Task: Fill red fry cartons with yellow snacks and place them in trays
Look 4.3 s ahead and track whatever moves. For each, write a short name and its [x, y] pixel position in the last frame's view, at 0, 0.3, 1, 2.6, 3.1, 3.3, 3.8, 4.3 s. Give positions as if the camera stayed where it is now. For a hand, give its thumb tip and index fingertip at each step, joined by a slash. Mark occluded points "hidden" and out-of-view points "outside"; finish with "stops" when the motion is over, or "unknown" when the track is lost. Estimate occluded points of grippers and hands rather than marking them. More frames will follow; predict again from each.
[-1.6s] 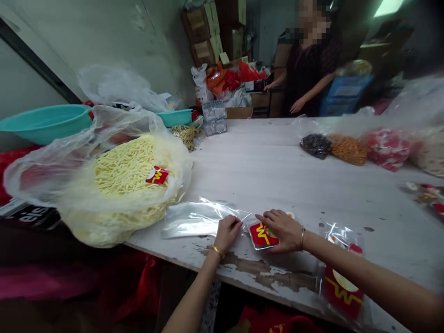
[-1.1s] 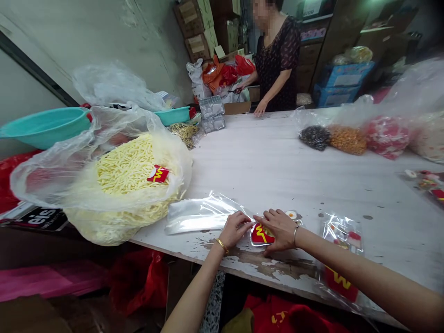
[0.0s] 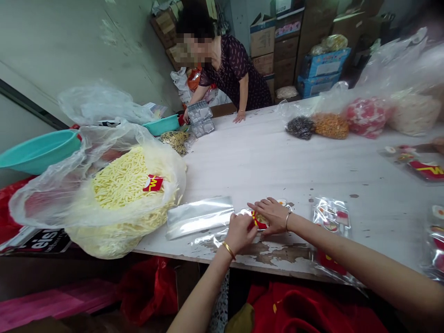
clear snack tray with red fry carton: [268, 216] [266, 216] [250, 235] [330, 235] stops
clear snack tray with red fry carton: [415, 163] [415, 163] [415, 163] [295, 175] [260, 219] [262, 220] [258, 222] [258, 223]
single clear plastic sleeve: [225, 233] [249, 228] [247, 240] [331, 242] stops
single clear plastic sleeve: hidden hidden hidden [199, 215] [199, 215] [201, 216] [213, 208] [227, 203]
left hand: [256, 227]/[255, 226] [255, 229]/[253, 215] [270, 208]/[267, 210] [225, 203]/[224, 206] [228, 210]/[228, 213] [229, 213]/[230, 217] [238, 218]/[237, 222] [233, 225]/[234, 222]
right hand: [260, 237]/[248, 205] [269, 221]/[281, 196] [268, 217]/[266, 213] [277, 192]/[278, 193] [259, 239]/[246, 209] [267, 243]/[248, 212] [260, 243]/[243, 212] [254, 243]/[244, 212]

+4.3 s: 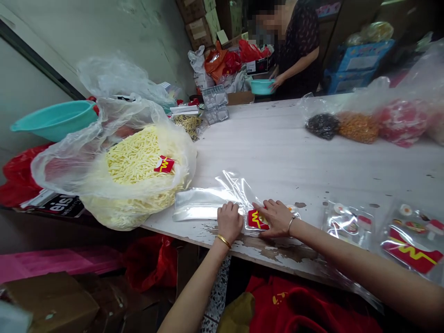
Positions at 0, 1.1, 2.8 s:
clear snack tray with red fry carton: [268, 217] [271, 213] outside
single clear plastic sleeve: [236, 193] [253, 220] [408, 267]
left hand: [240, 215]/[241, 212] [255, 224]/[254, 217] [420, 222]/[389, 198]
right hand: [260, 236]/[253, 204] [279, 208]/[291, 200] [423, 231]/[415, 218]

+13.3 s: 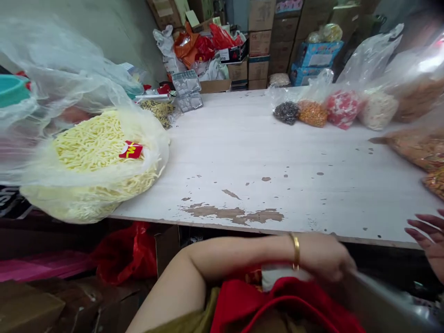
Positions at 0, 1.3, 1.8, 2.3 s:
stack of clear plastic sleeves: [392, 303] hidden hidden [195, 189]

